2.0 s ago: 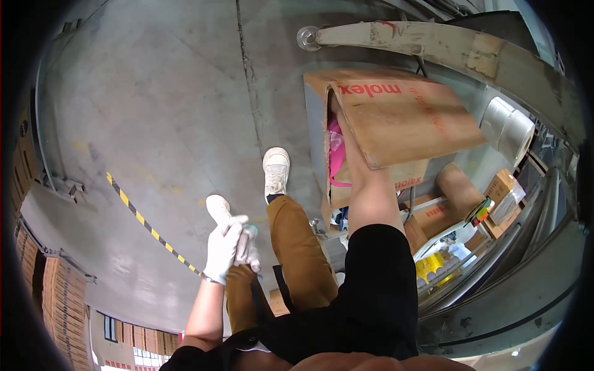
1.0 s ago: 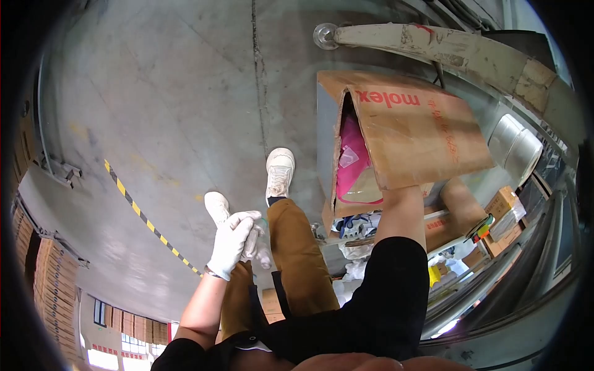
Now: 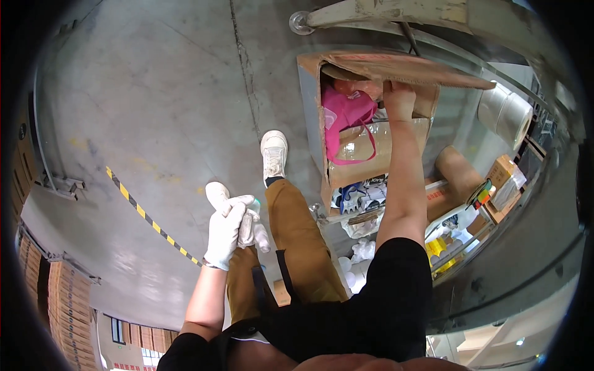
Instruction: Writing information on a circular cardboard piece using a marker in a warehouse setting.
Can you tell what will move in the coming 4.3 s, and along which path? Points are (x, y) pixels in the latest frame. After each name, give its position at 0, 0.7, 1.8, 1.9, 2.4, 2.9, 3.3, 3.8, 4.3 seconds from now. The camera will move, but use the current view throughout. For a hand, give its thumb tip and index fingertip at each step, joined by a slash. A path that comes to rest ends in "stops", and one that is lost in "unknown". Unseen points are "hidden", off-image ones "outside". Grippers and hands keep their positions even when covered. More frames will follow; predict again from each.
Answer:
round cardboard piece: (348, 73) (325, 227) (309, 363) (303, 360) (305, 348) (308, 339) (306, 326) (304, 313) (312, 320)
loose white work glove: (251, 230) (243, 304) (301, 367) (300, 363) (310, 348) (314, 337) (302, 329) (302, 319) (310, 319)
molex cardboard box with flap: (376, 116) (397, 165) hidden hidden hidden hidden hidden hidden hidden
left hand: (243, 203)/(251, 201) (241, 289)/(247, 274) (317, 364)/(315, 360) (312, 362)/(310, 358) (315, 348)/(313, 344) (318, 338)/(315, 333) (312, 327)/(311, 322) (315, 315)/(313, 309) (317, 318)/(319, 316)
right hand: (379, 81)/(386, 70) (341, 256)/(348, 256) (295, 363)/(296, 361) (288, 361)/(290, 359) (292, 351)/(292, 349) (294, 341)/(293, 339) (307, 317)/(307, 315) (313, 315)/(313, 314) (305, 329)/(305, 328)

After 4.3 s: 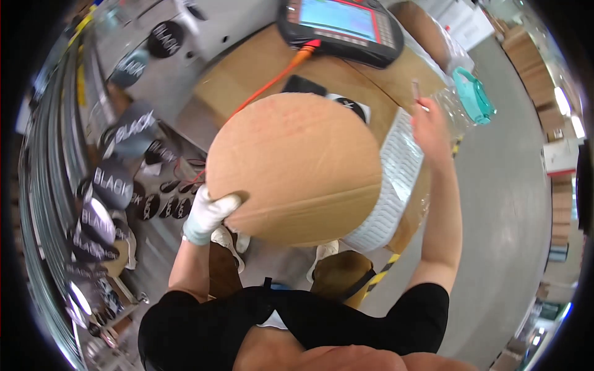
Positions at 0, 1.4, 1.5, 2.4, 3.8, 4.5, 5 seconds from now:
round cardboard piece: (294, 169) (238, 293) (227, 302) (193, 263) (295, 351) stops
red marker pen: (419, 98) (236, 322) (210, 326) (176, 272) outside outside outside
clear marker cap: (416, 88) hidden hidden hidden outside outside outside
loose white work glove: (241, 241) (211, 315) (208, 322) (192, 301) (253, 361) outside (240, 366)
blue stool: (279, 287) (279, 287) (279, 287) (286, 299) hidden hidden hidden
left hand: (235, 198)/(236, 177) (207, 283)/(216, 273) (189, 307)/(195, 299) (170, 276)/(177, 276) (292, 354)/(281, 341) outside/(266, 355) (291, 362)/(267, 344)
right hand: (418, 105)/(412, 103) (252, 288)/(246, 277) (224, 287)/(221, 279) (216, 263)/(217, 262) (326, 351)/(320, 346) (298, 370)/(292, 365) (286, 355)/(279, 346)

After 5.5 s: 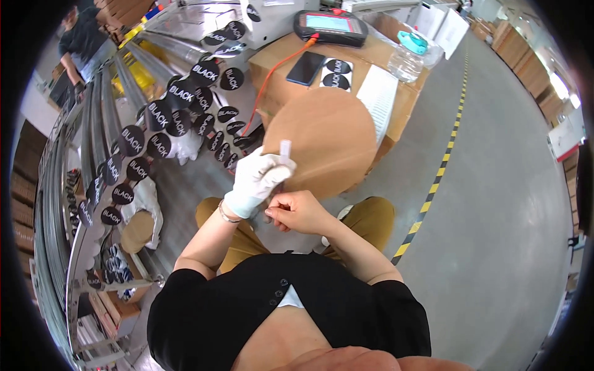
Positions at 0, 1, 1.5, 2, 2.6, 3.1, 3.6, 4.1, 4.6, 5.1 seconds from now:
round cardboard piece: (320, 142) (346, 135) stops
red marker pen: (279, 181) (384, 102) (391, 108) (394, 109) (397, 112) (398, 111) (399, 113) (396, 117) stops
clear marker cap: (285, 149) (409, 112) (415, 118) (417, 118) (420, 122) (421, 117) (423, 122) (420, 125) stops
loose white work glove: (265, 211) (302, 161) stops
left hand: (289, 171)/(290, 163) (318, 128)/(325, 121) stops
right hand: (269, 208)/(274, 215) (382, 97)/(378, 96) (383, 100)/(381, 99) (382, 104)/(383, 103) (383, 105)/(385, 106) (385, 105)/(386, 107) (386, 108)/(387, 109) (381, 112)/(384, 113) stops

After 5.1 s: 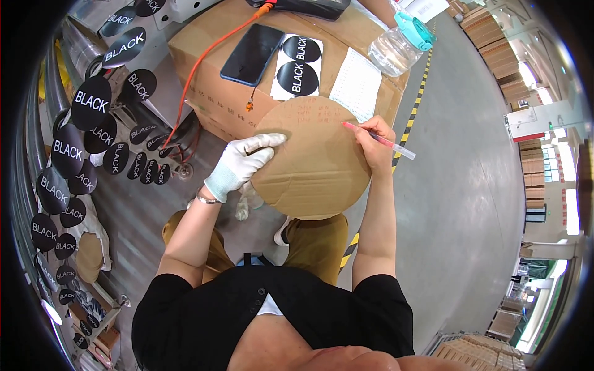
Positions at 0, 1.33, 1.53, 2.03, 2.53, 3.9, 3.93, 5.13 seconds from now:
red marker pen: (376, 136) (353, 147) (338, 149) (336, 149) (341, 149) stops
clear marker cap: (406, 152) (383, 174) (370, 171) (367, 170) (372, 170) (371, 173) stops
loose white work glove: (247, 200) (256, 211) (258, 208) (257, 210) hidden (257, 210) (257, 211) hidden
right hand: (356, 128)/(361, 131) (336, 128)/(338, 127) (312, 136)/(320, 136) (311, 135)/(317, 138) (314, 136)/(323, 138) (314, 137)/(323, 141) (314, 137)/(323, 141) (319, 135)/(327, 139)

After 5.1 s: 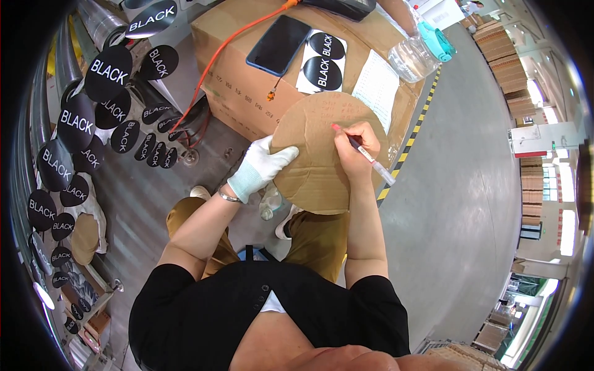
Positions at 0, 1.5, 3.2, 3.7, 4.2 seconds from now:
clear marker cap: (385, 175) (398, 174) stops
right hand: (339, 132)/(346, 136) (350, 130)/(357, 137) stops

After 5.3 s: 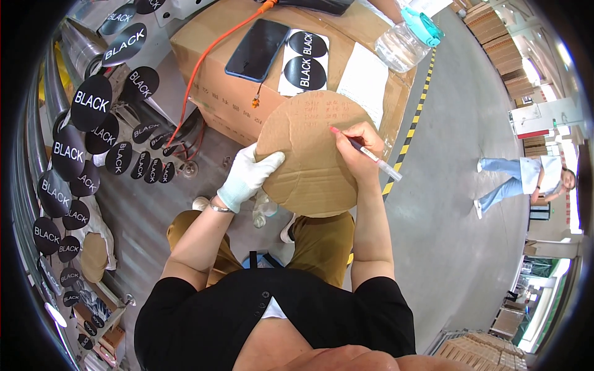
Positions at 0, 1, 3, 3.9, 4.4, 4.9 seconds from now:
red marker pen: (363, 150) (372, 146) (374, 147) (377, 145) stops
clear marker cap: (392, 173) (402, 169) (402, 172) (406, 166) stops
right hand: (338, 132)/(345, 138) (349, 130)/(356, 134) (352, 130)/(358, 135) (352, 130)/(360, 135) (354, 128)/(363, 136) (356, 128)/(366, 134)

